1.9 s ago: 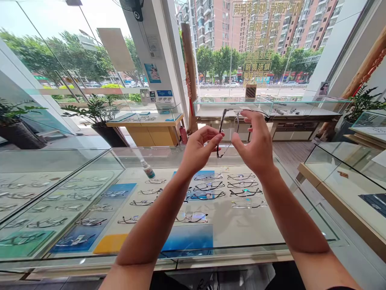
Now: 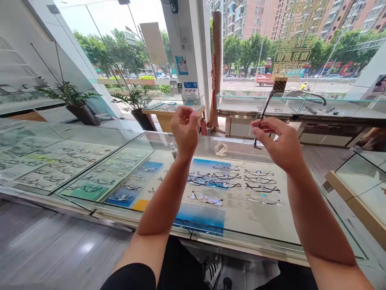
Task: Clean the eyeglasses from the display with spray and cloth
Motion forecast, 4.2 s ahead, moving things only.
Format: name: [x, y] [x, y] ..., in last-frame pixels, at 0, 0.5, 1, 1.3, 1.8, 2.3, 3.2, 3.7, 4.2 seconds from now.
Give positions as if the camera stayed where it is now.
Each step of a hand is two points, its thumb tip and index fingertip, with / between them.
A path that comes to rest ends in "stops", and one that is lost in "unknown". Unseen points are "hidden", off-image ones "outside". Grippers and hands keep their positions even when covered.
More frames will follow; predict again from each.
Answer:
dark-framed eyeglasses: [263, 120] [269, 117] [276, 116] [266, 120] [246, 131] [244, 131] [256, 121] stops
small spray bottle: [174, 151] [176, 155] [179, 137] [222, 120] [226, 127] [231, 129] [215, 122] [200, 137] [199, 146]
left hand: [195, 110]/[195, 115] [178, 145]/[170, 142] [188, 137]/[183, 136] [216, 94]/[229, 121] [229, 107]/[232, 130] [233, 113]/[234, 132] [218, 108]/[220, 122] [205, 139]/[201, 138] [204, 144]/[197, 134]
right hand: [253, 129]/[251, 128] [259, 128]/[255, 128] [268, 124]/[262, 127] [260, 125]/[253, 130] [242, 130]/[237, 138] [241, 130]/[236, 138] [259, 117]/[251, 122] [261, 115]/[252, 120] [262, 115]/[251, 122]

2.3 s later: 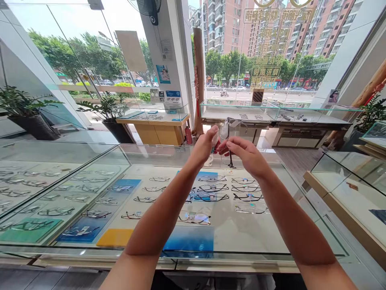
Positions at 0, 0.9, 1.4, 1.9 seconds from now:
dark-framed eyeglasses: [228, 143] [240, 132] stops
small spray bottle: [215, 141] [199, 134] [184, 149] [183, 158]
left hand: [216, 125]/[219, 144] [201, 119]/[204, 133] [190, 151]/[185, 149] [189, 156]/[181, 145]
right hand: [225, 142]/[220, 150] [241, 128]/[235, 133] [243, 127]/[236, 131] [244, 126]/[235, 133]

